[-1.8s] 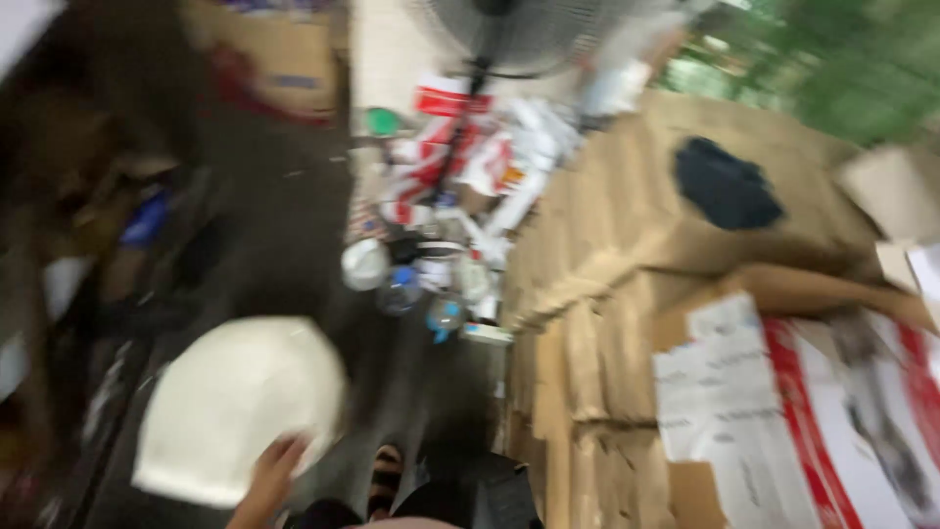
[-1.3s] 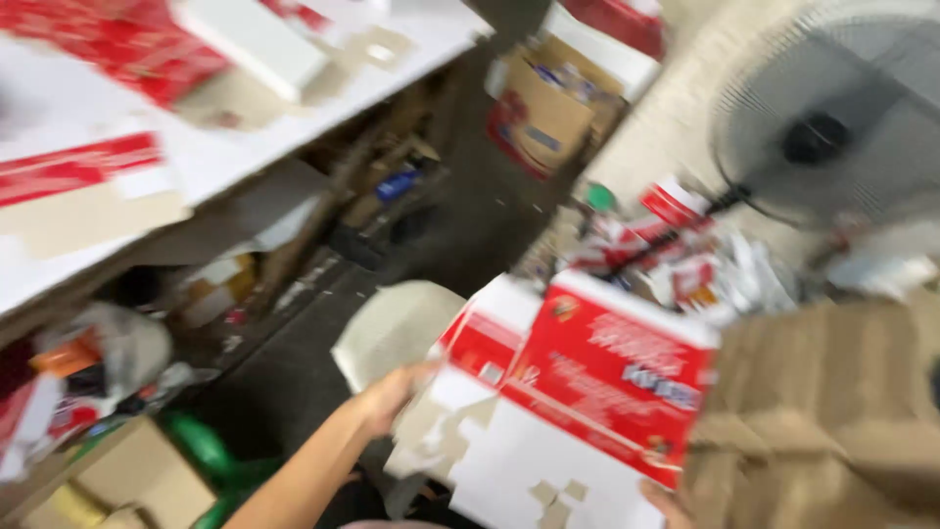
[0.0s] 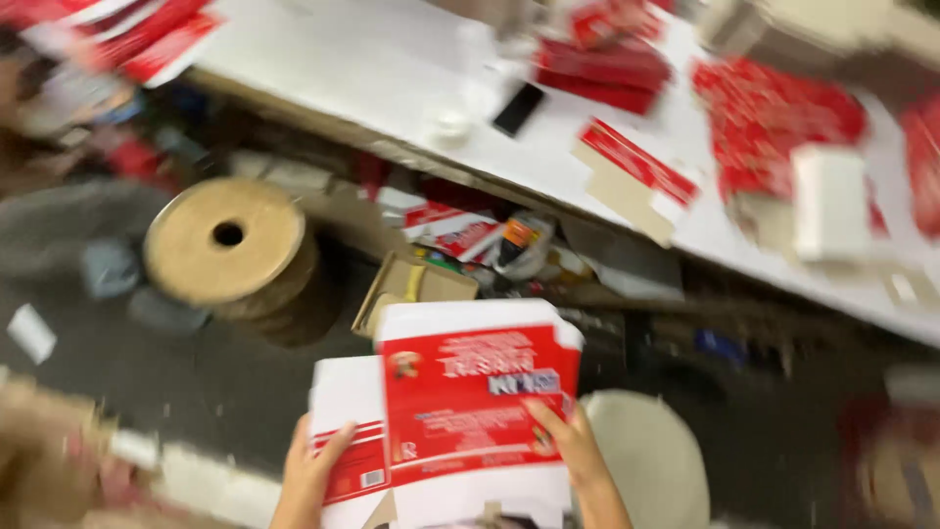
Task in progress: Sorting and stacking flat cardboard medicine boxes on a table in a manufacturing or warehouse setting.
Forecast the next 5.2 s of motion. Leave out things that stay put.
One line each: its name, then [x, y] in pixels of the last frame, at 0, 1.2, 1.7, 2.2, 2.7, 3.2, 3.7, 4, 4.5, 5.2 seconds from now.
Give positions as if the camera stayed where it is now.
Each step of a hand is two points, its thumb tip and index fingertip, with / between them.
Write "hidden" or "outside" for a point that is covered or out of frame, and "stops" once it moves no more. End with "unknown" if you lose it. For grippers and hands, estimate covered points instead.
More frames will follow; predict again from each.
stack of flat red and white Pyristat cartons: [452, 414] [239, 241] [198, 203] [189, 215] [282, 55] [306, 16] [312, 24] [312, 48] [284, 13] [279, 38]
right hand: [534, 407]/[532, 399] [293, 251]/[309, 247] [265, 213]/[277, 212] [247, 195]/[266, 187] [345, 87]/[356, 82] [363, 69]/[366, 49] [354, 25]/outside outside outside outside

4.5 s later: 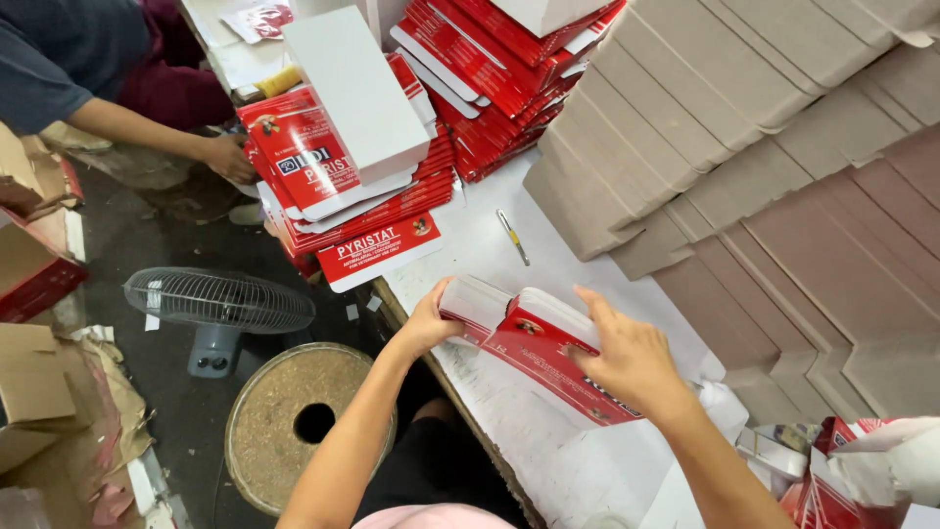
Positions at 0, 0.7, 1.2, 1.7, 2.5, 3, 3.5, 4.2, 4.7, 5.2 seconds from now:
stack of flat red and white Pyristat cartons: [540, 341] [522, 329] [520, 308] [394, 237] [460, 304] [422, 243] [372, 255] [508, 355] [526, 349] [576, 349]
left hand: [464, 326]/[469, 282] [431, 336]/[439, 313] [436, 317]/[446, 301] [412, 271]/[420, 216] [437, 284]/[467, 225] [427, 271]/[451, 234] [409, 271]/[422, 199] [441, 309]/[454, 287] [450, 300]/[459, 288] [556, 277]/[554, 288]
right hand: [573, 350]/[581, 296] [548, 340]/[551, 289] [548, 327]/[538, 269] unknown

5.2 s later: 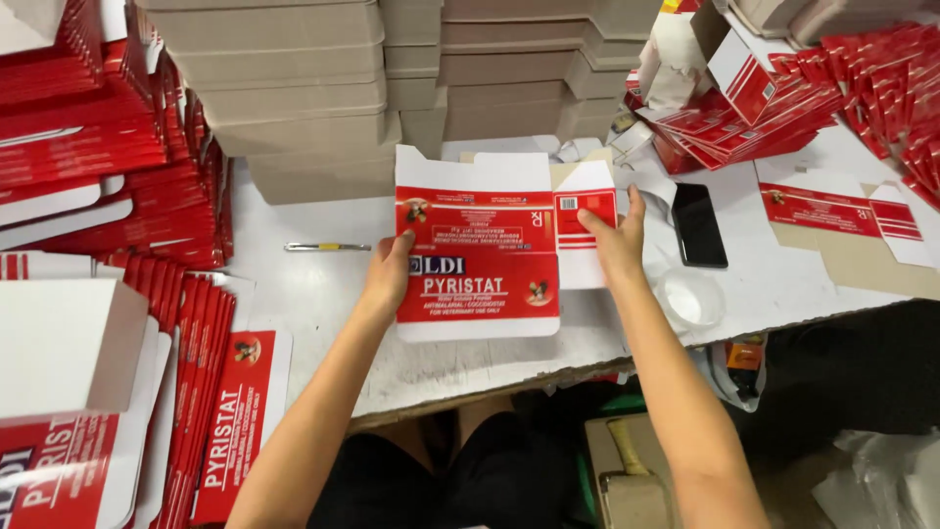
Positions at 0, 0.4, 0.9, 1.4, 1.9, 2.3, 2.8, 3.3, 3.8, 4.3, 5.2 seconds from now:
stack of flat red and white Pyristat cartons: [496, 242] [525, 223] [528, 213] stops
single flat red and white Pyristat carton: hidden hidden hidden hidden [422, 298] [380, 408] [398, 419] [451, 436] [425, 417] [430, 399] [436, 403]
left hand: [405, 234]/[413, 244] [462, 196]/[433, 182] [459, 218]/[447, 190] [418, 231]/[404, 205] [343, 312]/[366, 315] [291, 329]/[312, 331] [306, 432]/[317, 412] [339, 369]/[366, 387] [352, 364]/[331, 313] [400, 373]/[362, 328] [408, 382]/[364, 336]
right hand: [583, 214]/[630, 184] [599, 199]/[649, 181] [603, 194]/[656, 172] [616, 177]/[663, 139] [625, 263]/[650, 218] [556, 380]/[567, 327] [555, 406]/[567, 336] [570, 412]/[543, 359] [537, 371]/[565, 296] [539, 356]/[576, 305] [669, 335]/[720, 254]

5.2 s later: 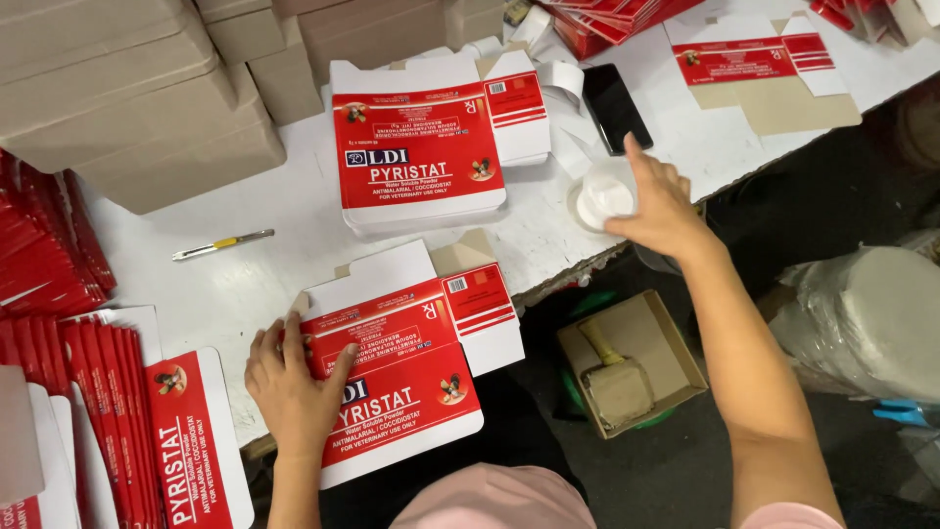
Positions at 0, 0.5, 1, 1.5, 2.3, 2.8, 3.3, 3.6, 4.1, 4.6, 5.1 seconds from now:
single flat red and white Pyristat carton: [389, 360] [389, 360] [389, 360] [389, 360] [389, 360] [321, 370] [182, 465] stops
left hand: [354, 350]/[292, 318] [354, 352]/[293, 318] [353, 353]/[294, 319] [353, 351]/[292, 316] [350, 351]/[289, 317] [299, 349]/[217, 316] [263, 418]/[201, 388] [171, 498]/[227, 507] outside outside outside
right hand: [599, 233]/[631, 138] [568, 232]/[594, 193] [584, 233]/[598, 207] [571, 231]/[590, 199] [606, 230]/[609, 202] [586, 233]/[596, 197] [583, 222]/[624, 171] [628, 357]/[637, 324] [592, 264]/[623, 238] [532, 270]/[572, 220] [585, 175]/[640, 139]

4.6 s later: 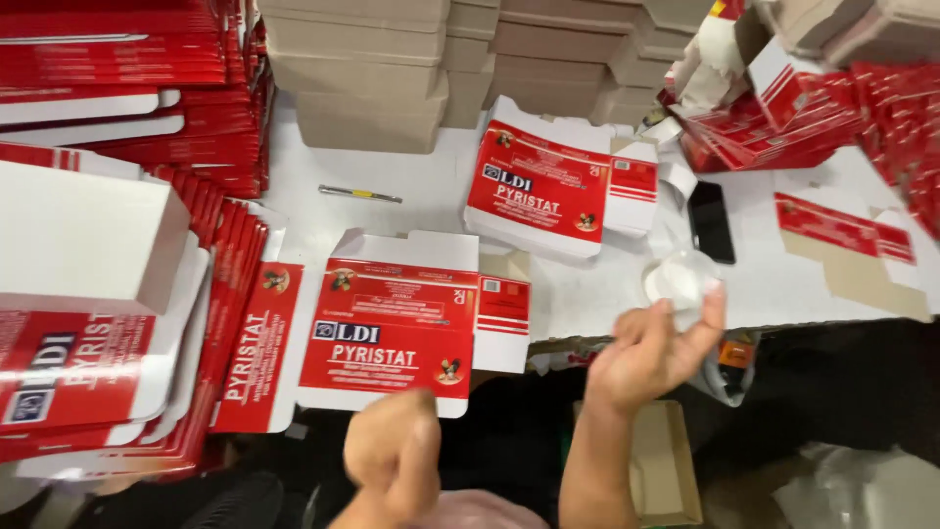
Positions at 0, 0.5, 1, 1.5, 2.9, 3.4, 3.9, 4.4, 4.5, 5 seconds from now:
left hand: [159, 383]/[181, 405] [317, 468]/[316, 472] [99, 346]/[167, 370] [174, 280]/[195, 311] [398, 320]/[351, 271] [377, 317]/[344, 267] unknown
right hand: [644, 318]/[692, 292] [704, 265]/[762, 255] [628, 282]/[685, 254] [589, 314]/[650, 284] [660, 327]/[692, 295] [690, 323]/[706, 296] [769, 367]/[784, 332] outside outside outside

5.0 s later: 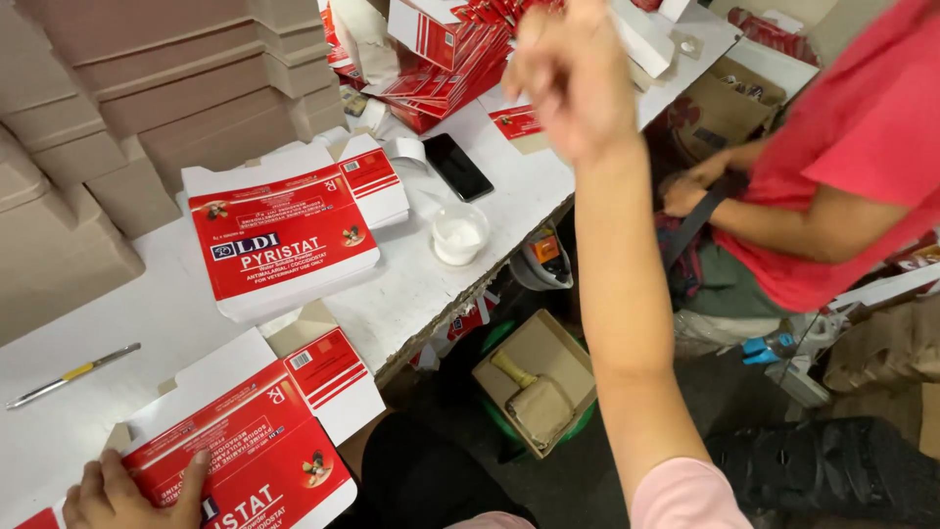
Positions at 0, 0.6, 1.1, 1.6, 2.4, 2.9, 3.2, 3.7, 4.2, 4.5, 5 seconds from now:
single flat red and white Pyristat carton: [242, 441] [242, 441] [242, 441] [242, 441] [242, 441] [242, 441] [242, 441] [290, 465] [301, 476] [298, 478] [302, 468]
left hand: [203, 463]/[115, 461] [233, 479]/[136, 476] [235, 477]/[139, 475] [235, 477]/[140, 477] [274, 462]/[186, 464] [277, 452]/[184, 460] [276, 456]/[184, 458] [192, 476]/[181, 456] [198, 467]/[203, 455] [225, 452]/[193, 442] [265, 451]/[228, 421]
right hand: [524, 52]/outside [461, 268]/[469, 228] [464, 273]/[473, 238] [478, 266]/[474, 240] [402, 331]/[381, 325] [277, 412]/[232, 408] [254, 430]/[222, 432] [354, 338]/[356, 281] [339, 346]/[327, 306] [295, 361]/[276, 321] [386, 345]/[391, 283]

